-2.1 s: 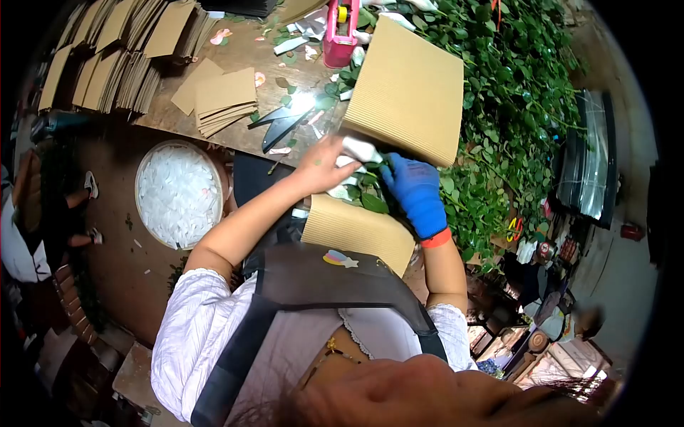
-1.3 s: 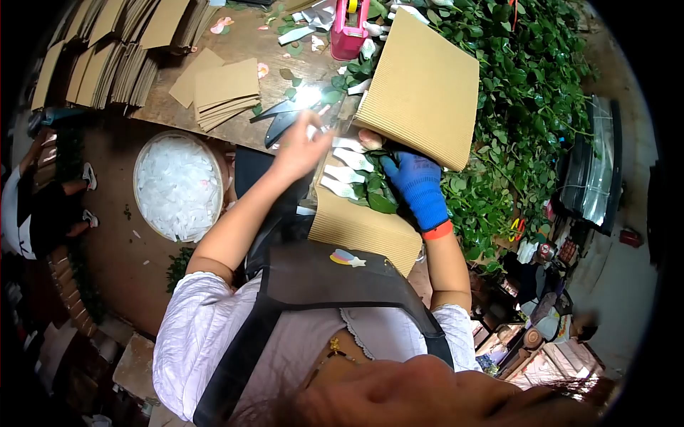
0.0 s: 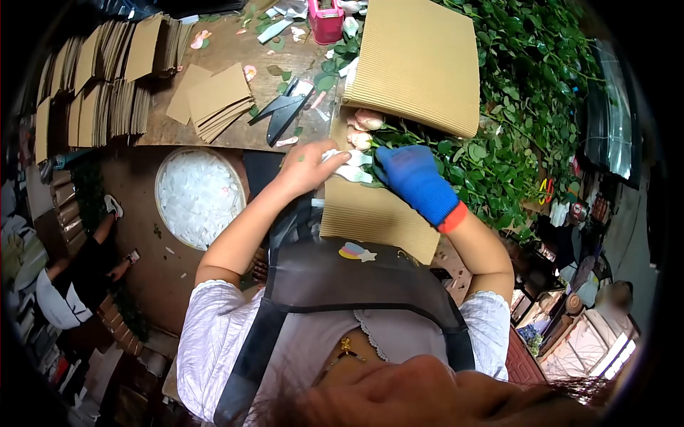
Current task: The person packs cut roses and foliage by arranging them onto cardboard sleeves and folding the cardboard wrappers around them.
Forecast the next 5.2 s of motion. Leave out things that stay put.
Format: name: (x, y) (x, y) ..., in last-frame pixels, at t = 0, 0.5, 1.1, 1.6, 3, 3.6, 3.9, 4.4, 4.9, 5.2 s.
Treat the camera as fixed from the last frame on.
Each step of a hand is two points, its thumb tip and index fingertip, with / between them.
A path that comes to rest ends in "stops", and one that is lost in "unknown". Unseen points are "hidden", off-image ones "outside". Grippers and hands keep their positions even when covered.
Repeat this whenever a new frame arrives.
bunch of white foam bud nets: (329, 157) (303, 157) (264, 186) hidden hidden hidden hidden hidden hidden hidden
left hand: (345, 157)/(335, 157) (318, 161)/(310, 157) (258, 163)/(262, 167) (351, 178)/(336, 124) (358, 155)/(353, 136) (357, 151)/(343, 122) (363, 139)/(350, 122) stops
right hand: (380, 167)/(388, 163) (373, 178)/(386, 172) (373, 174)/(377, 177) (370, 176)/(372, 170) (376, 156)/(379, 141) (373, 140)/(382, 137) (377, 142)/(381, 132) (391, 148)/(381, 121) (374, 140)/(371, 121) (418, 144)/(412, 120)

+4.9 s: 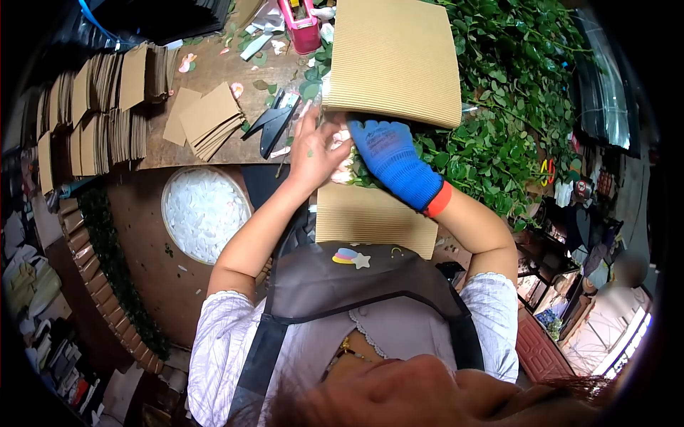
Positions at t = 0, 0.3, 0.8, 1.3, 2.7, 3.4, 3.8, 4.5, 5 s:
corrugated cardboard wrapper: (393, 62) (392, 59) (395, 167) (373, 210) (347, 208) (397, 201) (423, 213) stops
small cardboard square: (208, 111) (208, 111) (208, 111) (208, 111) (346, 149) (362, 152) (368, 145) stops
long-stemmed leafy rose: hidden hidden hidden hidden hidden hidden (462, 85) (493, 103) (444, 186)
left hand: (348, 143)/(336, 129) (349, 143)/(338, 129) (343, 141)/(333, 116) (364, 179)/(380, 137) (368, 175)/(378, 140) (353, 160)/(353, 154) (350, 167)/(355, 154) (349, 182)/(354, 149) (343, 181)/(347, 151)
right hand: (362, 141)/(357, 123) (399, 141)/(391, 117) (467, 171)/(449, 159) (386, 169)/(384, 132) (362, 174)/(366, 165) (383, 172)/(382, 165) (461, 97)/(459, 89) (560, 182)/(559, 163) (490, 202)/(489, 196)

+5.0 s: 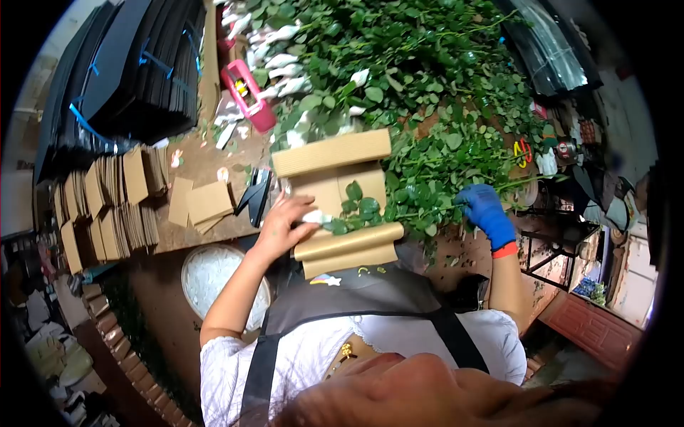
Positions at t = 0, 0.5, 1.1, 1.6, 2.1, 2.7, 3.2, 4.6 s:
long-stemmed leafy rose: (401, 208) (380, 215) stops
long-stemmed leafy rose: hidden (390, 49) (451, 108) (389, 167) (371, 199) stops
long-stemmed leafy rose: hidden hidden hidden hidden hidden (387, 159) (375, 188) (375, 188)
long-stemmed leafy rose: hidden hidden hidden hidden hidden hidden (398, 74) (394, 186)
left hand: (317, 231)/(313, 206) (324, 235)/(322, 219) (323, 237)/(323, 222) (323, 238)/(321, 221) (325, 237)/(324, 212) (318, 226)/(318, 217) (324, 215)/(320, 201) (319, 197)/(313, 179)
right hand: (462, 206)/(460, 200) (418, 49)/(415, 43) (492, 112)/(493, 87) (444, 161)/(415, 148) (414, 160)/(408, 149) (457, 155)/(441, 140) (418, 86)/(411, 74) (400, 135)/(390, 119)

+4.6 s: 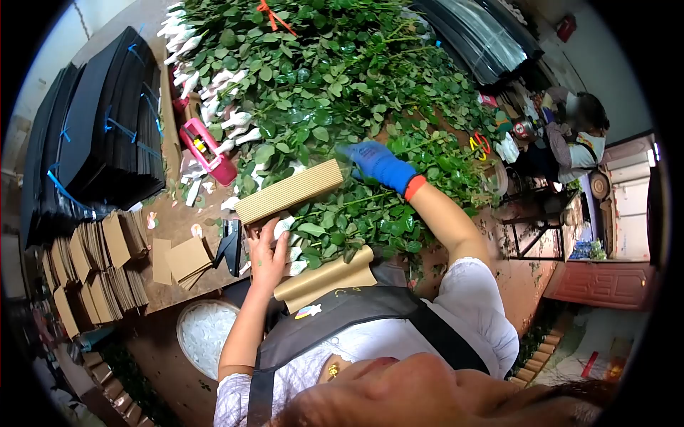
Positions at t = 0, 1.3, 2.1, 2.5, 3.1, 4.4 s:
long-stemmed leafy rose: (350, 242) (350, 242) (350, 242) (350, 242) (350, 242) (311, 262)
long-stemmed leafy rose: (341, 229) (341, 229) (341, 229) (341, 229) (341, 229) (308, 244)
long-stemmed leafy rose: (343, 218) (343, 218) (343, 218) (343, 218) (304, 230) (287, 238)
long-stemmed leafy rose: (358, 211) (358, 211) (358, 211) (283, 226) (265, 234) (265, 234)
long-stemmed leafy rose: (342, 194) (269, 227) stops
bunch of white foam bud nets: hidden (277, 220) (259, 242) (258, 253) (262, 266) (196, 368)
left hand: (286, 236)/(278, 220) (274, 226)/(267, 227) (262, 233)/(262, 242) (267, 247)/(258, 249) (271, 258)/(268, 265) (214, 337)/(203, 339)
right hand: (353, 162)/(341, 148) (304, 221)/(307, 206) (301, 219)/(310, 210) (305, 233)/(308, 213) (310, 237)/(308, 214) (313, 257)/(317, 252)

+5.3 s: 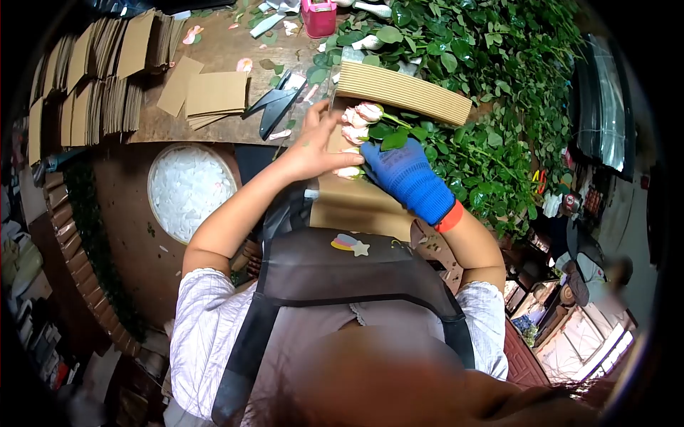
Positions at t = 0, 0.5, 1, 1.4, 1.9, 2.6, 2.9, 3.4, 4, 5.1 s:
corrugated cardboard wrapper: (361, 203) (361, 203) (361, 203) (361, 203) (361, 203) (361, 203) (369, 205) (385, 165) (363, 146) (362, 176)
small cardboard square: (217, 92) (217, 92) (217, 92) (217, 92) (217, 92) (217, 92) (217, 92) (217, 92) (217, 92) (221, 73)
long-stemmed leafy rose: (374, 112) (374, 112) (374, 112) (366, 110) (364, 109) (354, 105) hidden hidden hidden hidden
left hand: (356, 167)/(344, 112) (355, 161)/(345, 127) (355, 147)/(349, 129) (357, 148)/(343, 121) (362, 132)/(347, 118) (358, 131)/(346, 114) (359, 128)/(345, 115) (336, 107)/(342, 103) (329, 128)/(327, 120) (380, 169)/(383, 137)
right hand: (365, 161)/(370, 150) (371, 149)/(373, 137) (377, 142)/(383, 120) (377, 135)/(381, 114) (379, 144)/(380, 127) (372, 133)/(366, 111) (422, 233)/(423, 235) (440, 192)/(438, 164) (387, 159)/(399, 141) (221, 88)/(221, 56)

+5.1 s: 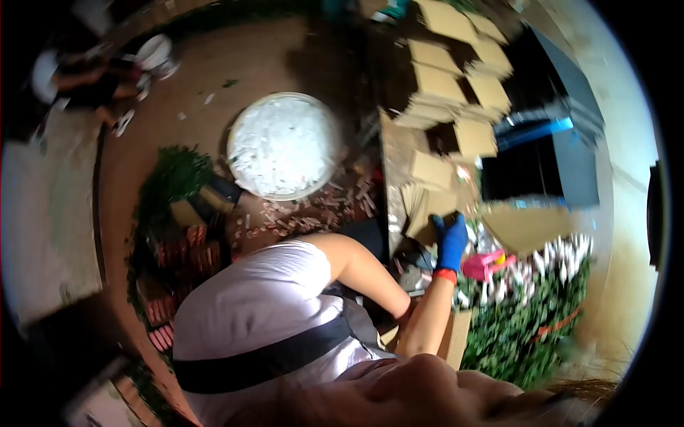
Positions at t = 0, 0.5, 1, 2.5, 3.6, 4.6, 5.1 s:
corrugated cardboard wrapper: (393, 336) (388, 355) (405, 359) (409, 378) stops
small cardboard square: (440, 211) (428, 332) (429, 340) (453, 360) stops
leafy rose with white bud net: hidden hidden hidden (463, 395) (387, 377) stops
leafy rose with white bud net: hidden hidden hidden hidden (488, 380) (394, 371) (394, 371)
leafy rose with white bud net: hidden hidden hidden hidden hidden (506, 365) (410, 382)
left hand: (405, 346)/(424, 339) (411, 344)/(430, 341) (420, 326)/(429, 330) (403, 342)/(431, 335) (400, 344)/(411, 342) (411, 341)/(418, 341) (409, 339)/(430, 337)
right hand: (433, 216)/(455, 212) (433, 340)/(433, 338) (421, 339)/(412, 348) (447, 416)/(463, 409) (474, 399)/(484, 396) (496, 385)/(505, 385) (403, 396)/(407, 390)

